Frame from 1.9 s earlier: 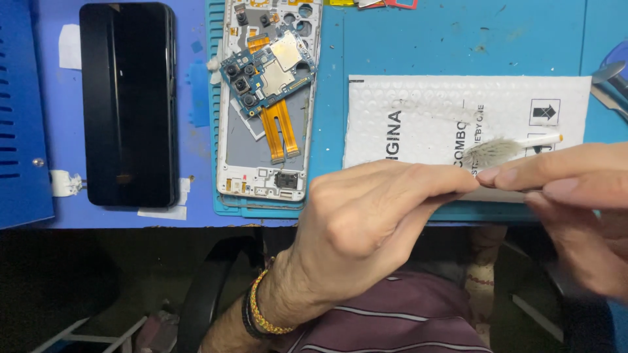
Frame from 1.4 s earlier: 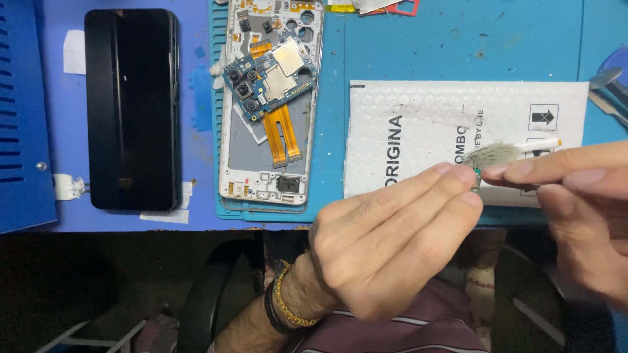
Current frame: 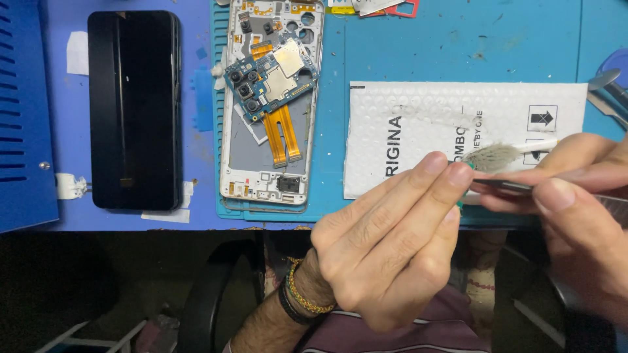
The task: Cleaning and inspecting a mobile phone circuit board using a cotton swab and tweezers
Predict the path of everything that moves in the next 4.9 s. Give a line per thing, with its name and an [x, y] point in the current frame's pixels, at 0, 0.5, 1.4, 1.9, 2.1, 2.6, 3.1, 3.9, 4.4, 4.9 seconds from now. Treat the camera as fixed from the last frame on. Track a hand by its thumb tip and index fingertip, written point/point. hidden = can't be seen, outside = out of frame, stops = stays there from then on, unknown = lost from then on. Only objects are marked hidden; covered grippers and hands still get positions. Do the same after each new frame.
small green circuit board: [467, 183] [454, 184] [432, 186] [433, 189] [433, 192] [435, 193] [454, 184] [434, 176] [420, 194] [424, 179]
white cut-off toothbrush: [508, 153] [508, 153] [508, 153] [508, 153] [517, 149] [539, 155] [479, 158] [507, 157] [455, 178] [441, 185]
metal tweezers: [530, 188] [519, 199] [553, 127] [576, 78] stops
left hand: [447, 229]/[451, 221] [444, 229]/[446, 231] [441, 187]/[414, 197] [431, 190]/[408, 213] [443, 198]/[412, 211] [439, 199]/[410, 220] [486, 227]/[450, 198] [456, 222]/[444, 142] [451, 226]/[444, 156] [451, 223]/[439, 157]
right hand: [554, 191]/[565, 174] [538, 195]/[520, 185] unknown

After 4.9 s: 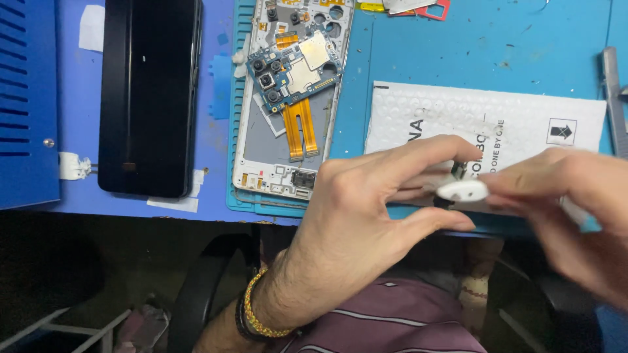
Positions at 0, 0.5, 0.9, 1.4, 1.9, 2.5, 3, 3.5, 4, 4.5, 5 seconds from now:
small green circuit board: [451, 182] [450, 192] [450, 193] [456, 187] [450, 194] [450, 188] [444, 188] [446, 182] [440, 173] [452, 166] [469, 189]
white cut-off toothbrush: [462, 190] [474, 171] [473, 174] [519, 178] [468, 184] [480, 165] [470, 181] [565, 144] [561, 157] [558, 157] [551, 191]
left hand: [474, 229]/[471, 161] [477, 234]/[473, 160] [477, 236]/[471, 161] [480, 239]/[474, 155] [483, 241]/[440, 68] [485, 237]/[425, 53] [474, 234]/[386, 48] [479, 238]/[382, 42] [453, 204]/[422, 97] [441, 181]/[452, 138] [461, 184]/[464, 184]
right hand: [493, 203]/[482, 187] [509, 174]/[508, 159] [509, 177]/[508, 167] [544, 184]/[526, 192] [499, 198]/[498, 176] [518, 165]/[505, 162] [500, 189]/[502, 178] [598, 162]/[570, 192] [580, 180]/[580, 156] [571, 174]/[562, 159] [597, 199]/[573, 182]

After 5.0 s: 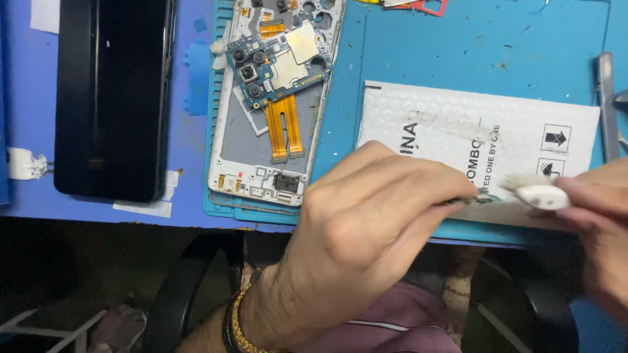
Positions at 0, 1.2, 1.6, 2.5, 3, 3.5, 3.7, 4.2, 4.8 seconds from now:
small green circuit board: [469, 200] [459, 206] [448, 211] [462, 208] [464, 208] [452, 211] [456, 210] [455, 188] [483, 187]
white cut-off toothbrush: [539, 195] hidden [473, 211] [497, 202] [491, 209] [469, 213] [481, 215] [496, 188] [503, 154]
left hand: [461, 194]/[465, 195] [432, 187]/[439, 120] [421, 194]/[448, 129] [431, 181]/[459, 122] [439, 187]/[455, 98] [436, 186]/[465, 93] [430, 186]/[461, 94] [420, 176]/[432, 80] [483, 169]/[479, 171]

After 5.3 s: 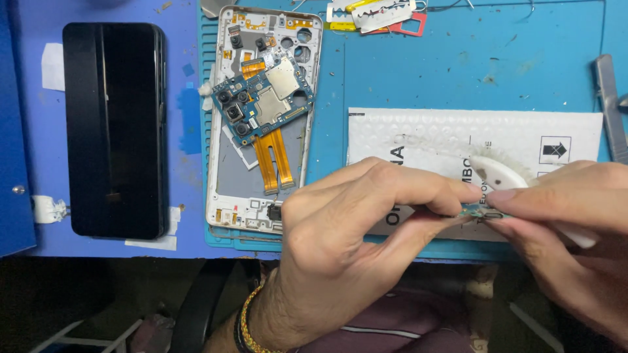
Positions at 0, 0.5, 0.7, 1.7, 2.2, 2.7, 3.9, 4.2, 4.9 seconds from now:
small green circuit board: [477, 212] [472, 189] [480, 190] [459, 190] [454, 191] [454, 193] [455, 193] [450, 195] [457, 201]
white cut-off toothbrush: [502, 177] [515, 182] [507, 181] [557, 171] [549, 186] [534, 215] [477, 194] [464, 197] [522, 174]
left hand: [462, 203]/[463, 196] [463, 191]/[443, 151] [462, 191]/[477, 141] [460, 220]/[472, 139] [442, 215]/[464, 145] [438, 217]/[461, 147] [455, 234]/[465, 156] [448, 228]/[460, 159] [453, 219]/[468, 158]
right hand: [501, 220]/[502, 194] [495, 211]/[497, 195] [482, 222]/[499, 204] [600, 219]/[558, 198] unknown

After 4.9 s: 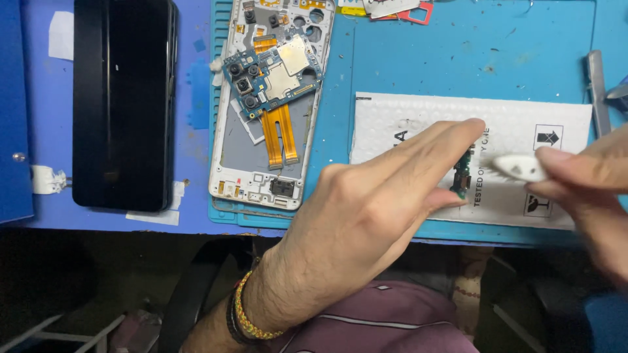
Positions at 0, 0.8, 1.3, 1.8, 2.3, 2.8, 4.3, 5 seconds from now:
white cut-off toothbrush: [518, 167] [480, 174] [479, 185] [478, 190] [482, 195] [525, 188] [486, 256] [523, 221]
left hand: [456, 195]/[475, 130] [469, 205]/[476, 135] [470, 207]/[479, 137] [470, 205]/[481, 137] [470, 206]/[479, 137] [457, 197]/[481, 140] [461, 202]/[477, 141] [456, 200]/[472, 139]
right hand: [540, 164]/[543, 171] [499, 184]/[506, 168] [502, 201]/[501, 182] [504, 202]/[502, 180] [504, 204]/[496, 184] [547, 169]/[597, 232] [504, 263]/[491, 249] [548, 214]/[531, 226]

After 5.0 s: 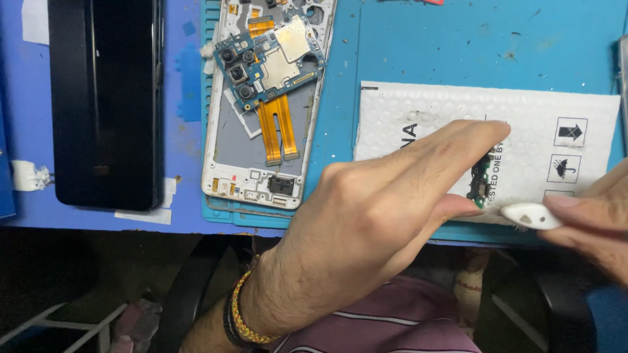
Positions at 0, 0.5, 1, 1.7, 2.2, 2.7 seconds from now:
small green circuit board: [481, 179] [474, 171] [468, 169] [473, 163] [471, 168] [471, 172]
white cut-off toothbrush: [530, 216] [551, 190] [499, 188] [494, 175] [492, 180] [500, 189]
left hand: [471, 200]/[494, 135] [486, 190]/[459, 132] [481, 192]/[456, 135] [493, 193]/[465, 131] [499, 187]/[465, 131] [490, 189]/[461, 134]
right hand: [556, 209]/[538, 220] [577, 199]/[579, 208] [542, 221]/[538, 185] [548, 215]/[543, 180] [528, 203]/[528, 181] [510, 205]/[510, 186]

